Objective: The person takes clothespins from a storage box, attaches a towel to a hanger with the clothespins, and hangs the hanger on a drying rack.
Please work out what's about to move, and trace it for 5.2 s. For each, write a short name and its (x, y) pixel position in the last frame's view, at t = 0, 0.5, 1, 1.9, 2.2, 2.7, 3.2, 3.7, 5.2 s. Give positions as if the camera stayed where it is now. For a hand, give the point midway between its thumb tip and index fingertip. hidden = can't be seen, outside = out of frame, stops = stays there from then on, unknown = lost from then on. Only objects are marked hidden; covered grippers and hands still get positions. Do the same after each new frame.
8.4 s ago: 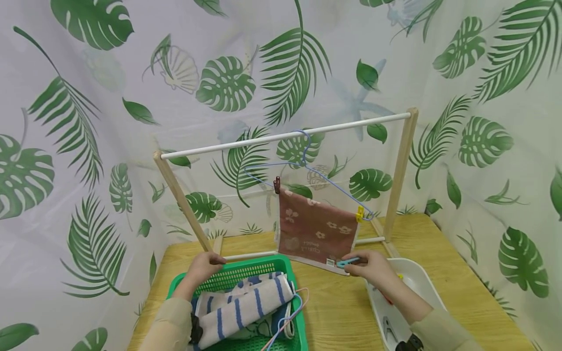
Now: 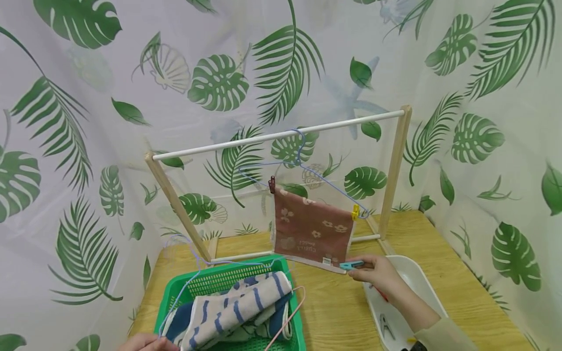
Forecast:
light blue clothespin: (351, 265) (352, 257) (357, 244) (360, 209) (362, 194) (367, 179) (369, 171) (367, 175) (358, 195)
blue wire hanger: (207, 273) (208, 256) (205, 222) (218, 168) (224, 153) (232, 141) (244, 133) (259, 139) (263, 148)
white towel with wavy blue stripes: (237, 306) (231, 301) (238, 269) (256, 242) (261, 236) (271, 227) (282, 226) (286, 234) (287, 240)
left hand: (192, 332) (187, 307) (183, 277) (191, 227) (195, 217) (201, 206) (209, 198) (218, 199) (223, 205)
right hand: (350, 260) (351, 253) (356, 241) (356, 207) (360, 193) (366, 180) (369, 170) (368, 170) (362, 190)

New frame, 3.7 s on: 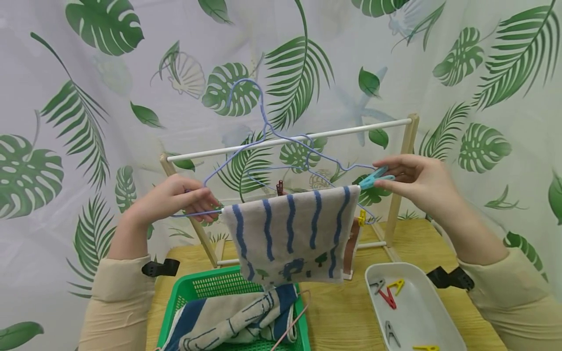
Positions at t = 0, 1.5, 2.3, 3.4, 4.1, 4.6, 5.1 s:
light blue clothespin: (374, 179) (365, 200) (367, 195) (367, 203) (366, 195) stops
blue wire hanger: (270, 143) (273, 152) (277, 156) stops
white towel with wavy blue stripes: (294, 236) (295, 242) (297, 245) stops
left hand: (229, 200) (233, 206) (235, 208) stops
right hand: (375, 175) (369, 194) (375, 194) (370, 202) (369, 194) stops

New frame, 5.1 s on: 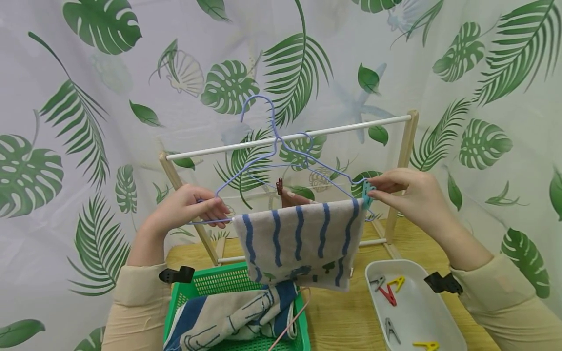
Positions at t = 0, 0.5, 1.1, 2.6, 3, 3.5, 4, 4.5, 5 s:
light blue clothespin: (368, 193) (368, 192) (359, 183) (360, 181) (359, 183) (360, 185) (360, 186) (360, 188) (360, 191)
right hand: (370, 189) (372, 190) (376, 190) (400, 220) (406, 238) (407, 261) (403, 283) (397, 303) (398, 324)

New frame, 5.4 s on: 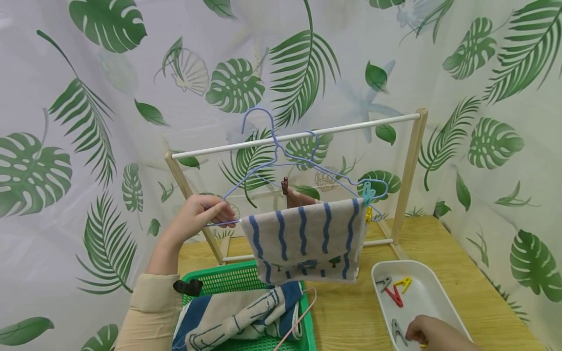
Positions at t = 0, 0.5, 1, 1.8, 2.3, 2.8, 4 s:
light blue clothespin: (368, 193) (370, 196) (370, 196) (372, 197) (373, 199) stops
yellow clothespin: (433, 348) (433, 348) (429, 346) (428, 342) (425, 337) (418, 323) (397, 280)
right hand: (406, 333) (412, 335) (414, 337) (418, 337) (414, 328) (408, 311) (393, 266)

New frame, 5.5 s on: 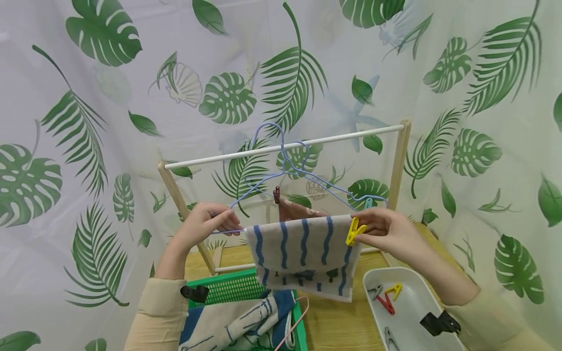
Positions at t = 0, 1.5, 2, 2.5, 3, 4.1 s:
light blue clothespin: (370, 204) (377, 213) (380, 214) (383, 216) (383, 217) (383, 224)
blue wire hanger: (286, 173) (293, 176) (296, 175) (299, 176) (300, 177) (302, 181)
white towel with wavy blue stripes: (304, 255) (308, 261) (307, 260) (307, 262) (307, 263) (307, 268)
yellow clothespin: (355, 232) (285, 221) (271, 218) (263, 223) (259, 226) (257, 231)
right hand: (356, 223) (294, 215) (282, 212) (274, 216) (270, 217) (266, 224)

